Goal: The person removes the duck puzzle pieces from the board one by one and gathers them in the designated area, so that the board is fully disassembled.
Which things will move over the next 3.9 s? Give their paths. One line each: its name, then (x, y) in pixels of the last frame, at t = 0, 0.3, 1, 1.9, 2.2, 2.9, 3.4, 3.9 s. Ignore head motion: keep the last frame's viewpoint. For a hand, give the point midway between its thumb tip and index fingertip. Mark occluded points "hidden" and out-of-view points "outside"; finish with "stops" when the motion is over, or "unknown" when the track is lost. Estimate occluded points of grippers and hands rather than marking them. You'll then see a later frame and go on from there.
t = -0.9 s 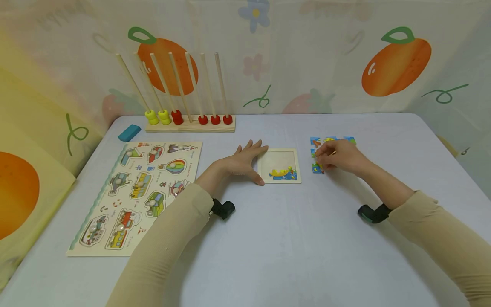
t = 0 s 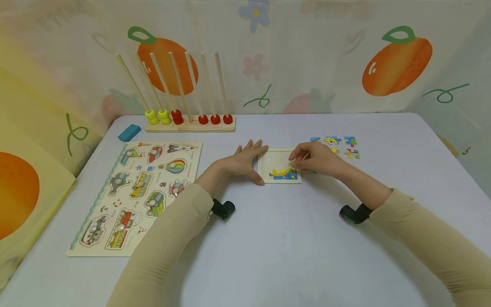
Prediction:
right hand: (288, 163) (280, 167) (273, 175) (273, 175) (273, 175) (273, 174) stops

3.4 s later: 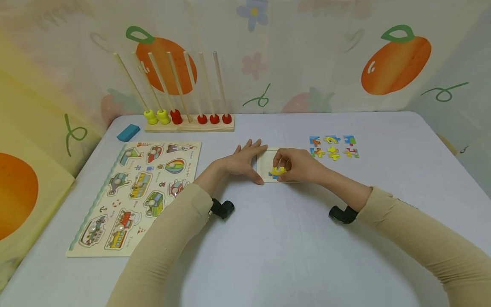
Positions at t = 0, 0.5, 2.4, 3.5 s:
yellow and blue edge puzzle piece: (277, 172) (277, 172) (311, 155) (330, 161)
right hand: (272, 173) (273, 170) (307, 152) (326, 159)

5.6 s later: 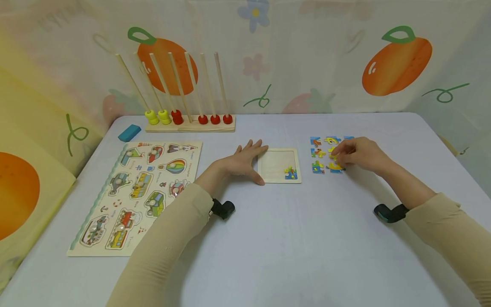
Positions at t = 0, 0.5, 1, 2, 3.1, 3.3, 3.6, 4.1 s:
right hand: (329, 158) (314, 157) (298, 162) (287, 172) stops

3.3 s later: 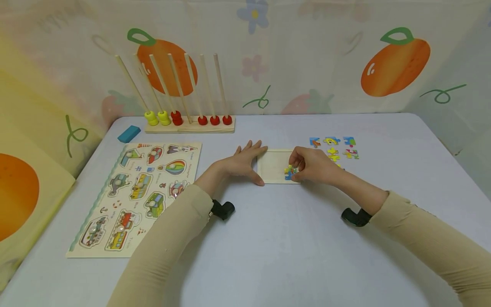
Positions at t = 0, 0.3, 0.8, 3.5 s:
blue, yellow and green corner puzzle piece: (290, 173) (291, 173) (290, 173) (354, 168)
right hand: (287, 172) (286, 172) (287, 170) (348, 160)

